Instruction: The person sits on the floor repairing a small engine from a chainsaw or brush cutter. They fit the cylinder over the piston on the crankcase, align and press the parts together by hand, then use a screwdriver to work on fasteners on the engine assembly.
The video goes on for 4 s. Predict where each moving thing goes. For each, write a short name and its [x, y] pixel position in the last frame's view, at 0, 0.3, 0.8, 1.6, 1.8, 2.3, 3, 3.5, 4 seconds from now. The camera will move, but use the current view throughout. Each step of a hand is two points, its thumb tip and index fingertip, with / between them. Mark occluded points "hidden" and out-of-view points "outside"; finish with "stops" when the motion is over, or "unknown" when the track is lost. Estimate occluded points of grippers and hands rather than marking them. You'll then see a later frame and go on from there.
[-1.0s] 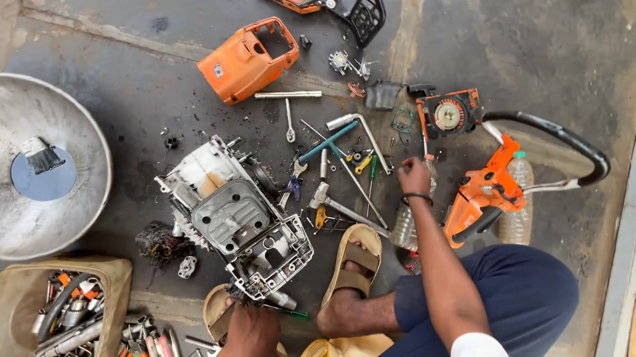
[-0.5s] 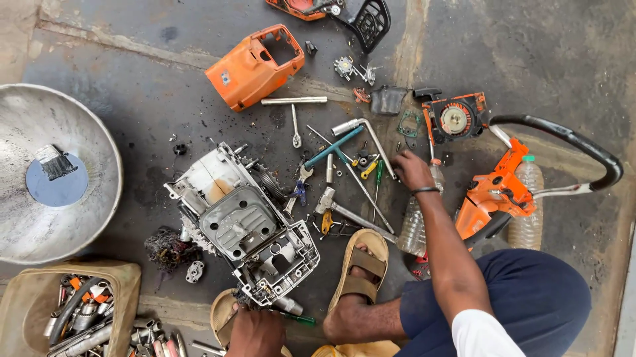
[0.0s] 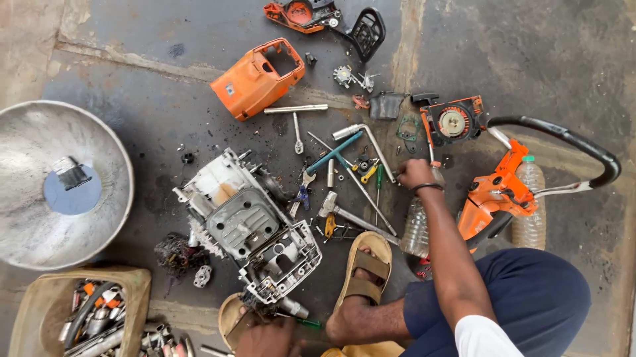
long screwdriver with yellow and black handle: [347, 162] [347, 162] [347, 162] [381, 188] [403, 186] [467, 341] outside [404, 312] [343, 317]
small metal screw: hidden hidden hidden hidden hidden hidden [289, 337] [282, 330] [284, 257]
left hand: [301, 342]/[288, 321] [351, 303]/[352, 302] [330, 280]/[342, 283] [254, 320]/[264, 335] [266, 323]/[273, 323] [305, 337]/[304, 327] [292, 340]/[302, 331] [266, 346]/[274, 322] [266, 279]/[275, 257]
right hand: [402, 176]/[399, 171] [406, 188]/[403, 185] [385, 200]/[389, 198] [383, 198]/[390, 191] [408, 190]/[412, 177] [544, 324]/[527, 315] [471, 351]/[466, 340] [460, 299]/[451, 276] [388, 311]/[385, 285]

